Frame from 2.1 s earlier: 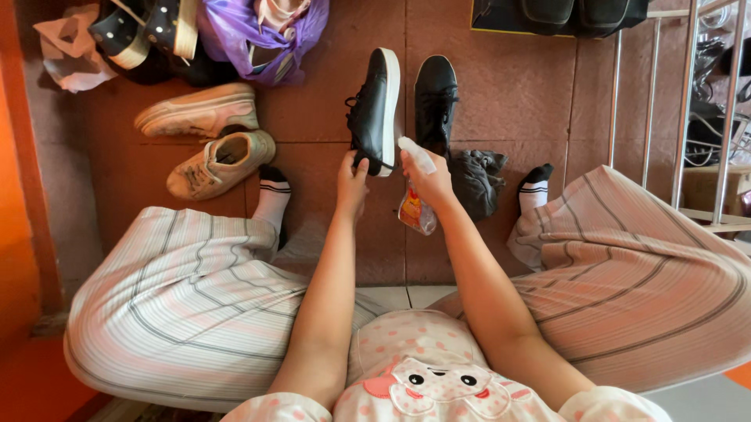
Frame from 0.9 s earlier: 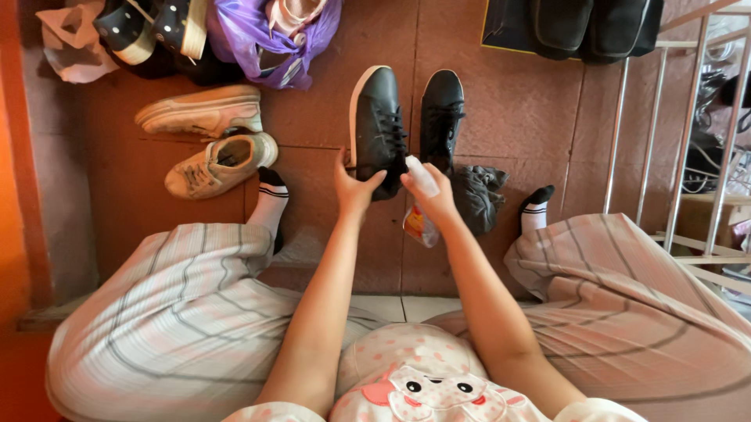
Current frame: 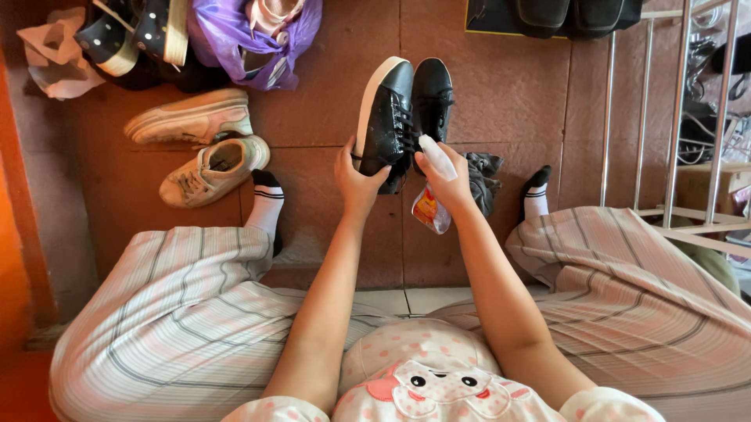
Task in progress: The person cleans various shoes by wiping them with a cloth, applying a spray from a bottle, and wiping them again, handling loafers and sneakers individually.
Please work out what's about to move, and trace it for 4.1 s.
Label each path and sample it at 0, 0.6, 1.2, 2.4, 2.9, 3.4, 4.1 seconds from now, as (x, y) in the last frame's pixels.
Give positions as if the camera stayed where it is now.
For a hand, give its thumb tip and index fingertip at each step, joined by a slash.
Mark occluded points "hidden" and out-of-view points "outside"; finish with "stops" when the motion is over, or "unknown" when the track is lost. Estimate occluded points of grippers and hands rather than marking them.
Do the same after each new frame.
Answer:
black sneaker with white sole: (385, 122) (346, 131) (339, 141) (396, 111) (426, 105) (366, 120) (404, 145)
clear spray bottle with white nozzle: (432, 190) (422, 200) (425, 198) (533, 116) (509, 127) stops
dark gray cloth: (482, 181) (482, 181) (482, 181) (482, 181) (471, 170) (464, 129) (442, 118)
left hand: (387, 168)/(352, 136) (342, 148)/(355, 148) (351, 145)/(358, 146) (397, 151)/(384, 142) (423, 146)/(408, 127) (345, 151)/(350, 134) (380, 171)/(389, 161)
right hand: (417, 155)/(423, 157) (398, 176)/(402, 174) (400, 177)/(409, 176) (524, 111)/(545, 104) (443, 192)/(466, 161) (453, 129)/(473, 102) (425, 115)/(447, 93)

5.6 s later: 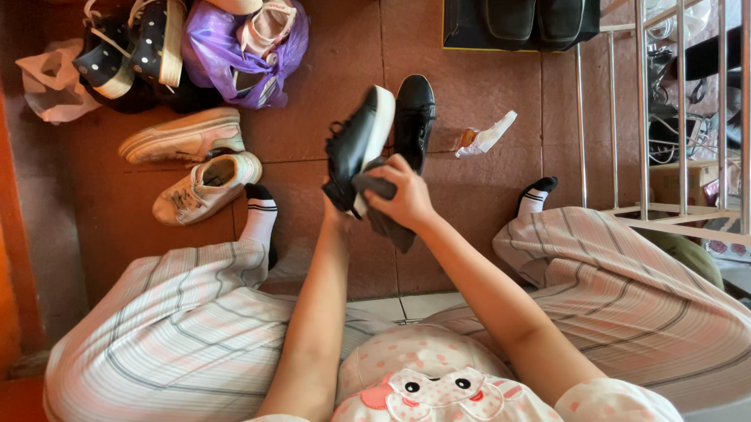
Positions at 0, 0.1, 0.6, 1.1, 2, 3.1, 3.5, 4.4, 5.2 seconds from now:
black sneaker with white sole: (358, 147) (345, 146) (381, 157) (381, 150) (396, 148) (373, 156) (395, 182) (379, 168) (404, 170)
dark gray cloth: (384, 205) (380, 209) (409, 182) (422, 156) (429, 163) (417, 166) (415, 143) (419, 169) (445, 139)
left hand: (330, 174)/(354, 168) (320, 173)/(347, 166) (349, 171)/(375, 170) (352, 172)/(367, 167) (387, 185)/(379, 143) (361, 162)/(359, 153) (385, 178)/(376, 161) (367, 166)/(365, 153) (383, 166)/(387, 146)
right hand: (371, 191)/(375, 171) (365, 204)/(363, 185) (399, 161)/(408, 147) (428, 139)/(435, 126) (422, 144)/(432, 133) (411, 158)/(424, 132) (409, 151)/(417, 121) (413, 151)/(419, 132) (433, 134)/(458, 119)

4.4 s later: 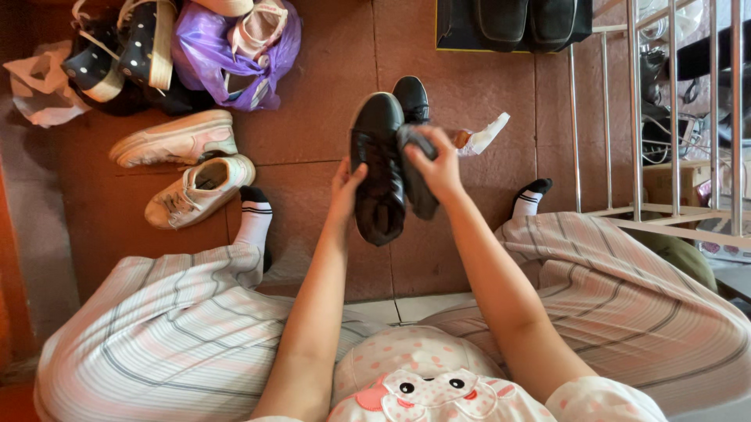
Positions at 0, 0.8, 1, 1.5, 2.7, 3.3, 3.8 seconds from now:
black sneaker with white sole: (378, 166) (402, 169) (402, 169) (398, 175) (376, 180) (399, 184) (381, 176)
dark gray cloth: (417, 168) (443, 137) (445, 132) (427, 142) (380, 147) (438, 141) (389, 161)
left hand: (365, 165)/(364, 152) (381, 165)/(385, 145) (377, 164)/(384, 146) (390, 170)/(387, 147) (375, 174)/(349, 151) (406, 207)/(390, 157) (366, 168)/(363, 153)
right hand: (411, 149)/(417, 131) (431, 132)/(456, 116) (437, 129)/(471, 115) (417, 134)/(427, 111) (378, 169)/(380, 133) (428, 122)/(437, 108) (380, 175)/(382, 142)

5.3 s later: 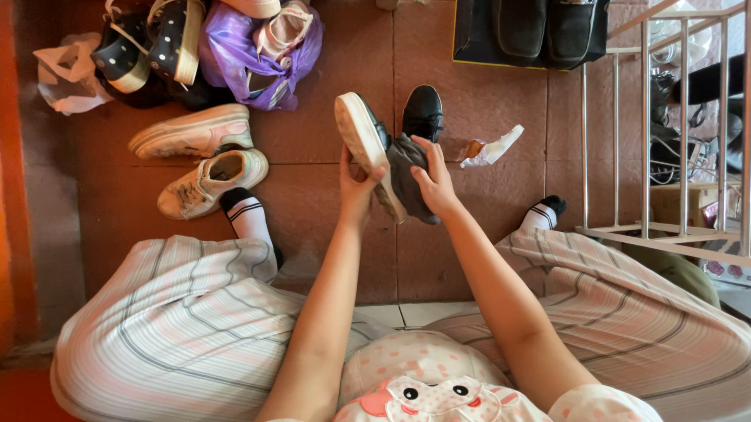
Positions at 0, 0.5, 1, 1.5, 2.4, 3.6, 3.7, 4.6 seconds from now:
black sneaker with white sole: (372, 152) (375, 160) (372, 163) (364, 146) (370, 150) (380, 137) (378, 136) (387, 149)
dark gray cloth: (407, 176) (405, 181) (406, 179) (414, 151) (429, 155) (408, 166) (407, 167) (413, 168)
left hand: (383, 172)/(347, 143) (396, 175)/(351, 148) (365, 161)/(354, 160) (358, 163)/(350, 158) (355, 173)/(350, 162) (339, 166)/(351, 146) (342, 161)/(345, 145) (365, 175)/(360, 164)
right hand: (411, 168)/(413, 140) (405, 165)/(401, 147) (410, 166)/(406, 149) (407, 160)/(417, 132) (423, 148)/(438, 126) (399, 164)/(405, 139) (395, 171)/(401, 144) (406, 156)/(421, 134)

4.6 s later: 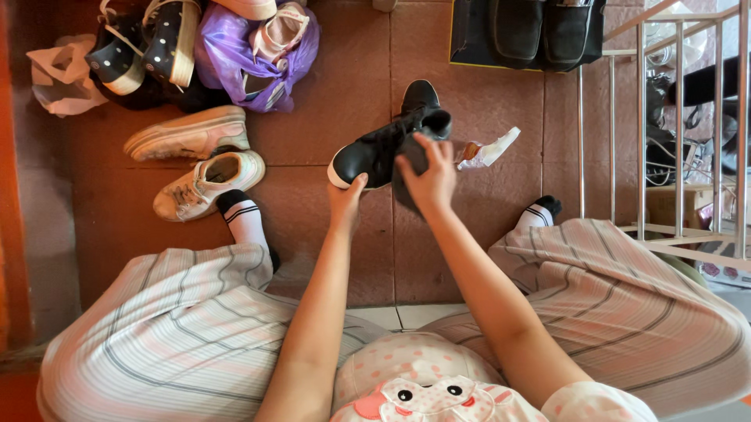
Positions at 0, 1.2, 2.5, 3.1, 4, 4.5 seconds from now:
black sneaker with white sole: (385, 149) (381, 144) (374, 149) (381, 162) (369, 160) (374, 165)
dark gray cloth: (411, 168) (394, 169) (452, 154) (454, 147) (424, 153) (433, 161)
left hand: (363, 174)/(359, 164) (350, 170)/(350, 161) (330, 173)/(328, 159) (329, 179)/(331, 162) (404, 186)/(397, 155) (392, 189)/(388, 174)
right hand: (403, 155)/(419, 134) (385, 170)/(394, 146) (448, 142)/(466, 116) (452, 138)/(470, 117) (407, 156)/(430, 133) (440, 139)/(439, 138)

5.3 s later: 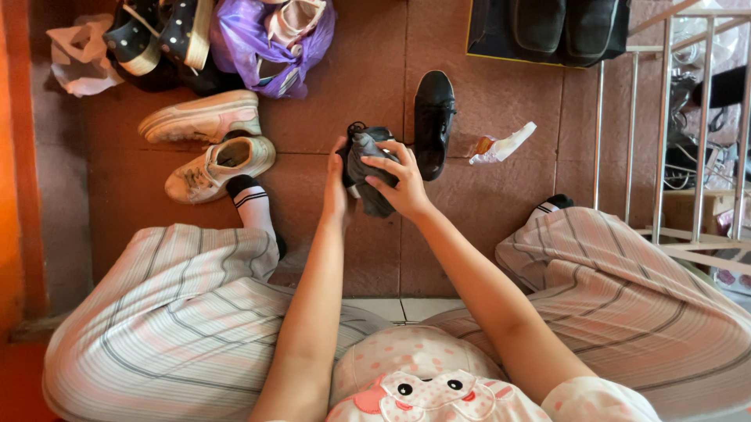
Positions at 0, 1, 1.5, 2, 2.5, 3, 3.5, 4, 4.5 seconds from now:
black sneaker with white sole: (357, 158) (357, 159) (359, 155) (392, 149) (383, 148) (391, 154) (376, 144) (376, 132) (385, 142)
dark gray cloth: (373, 171) (381, 166) (376, 155) (435, 137) (428, 141) (436, 146) (412, 135) (373, 171) (421, 156)
left hand: (333, 159)/(344, 143) (355, 171)/(339, 157) (357, 176)/(350, 165) (378, 186)/(372, 148) (369, 176)/(357, 142) (377, 178)/(368, 151) (348, 162)/(350, 159) (334, 160)/(343, 156) (351, 160)/(356, 159)
right hand: (370, 178)/(368, 158) (373, 158)/(375, 140) (380, 156)/(384, 130) (436, 127)/(440, 105) (426, 132)/(429, 108) (439, 134)/(454, 112) (410, 148)/(412, 128) (375, 180)/(375, 157) (418, 152)/(422, 132)

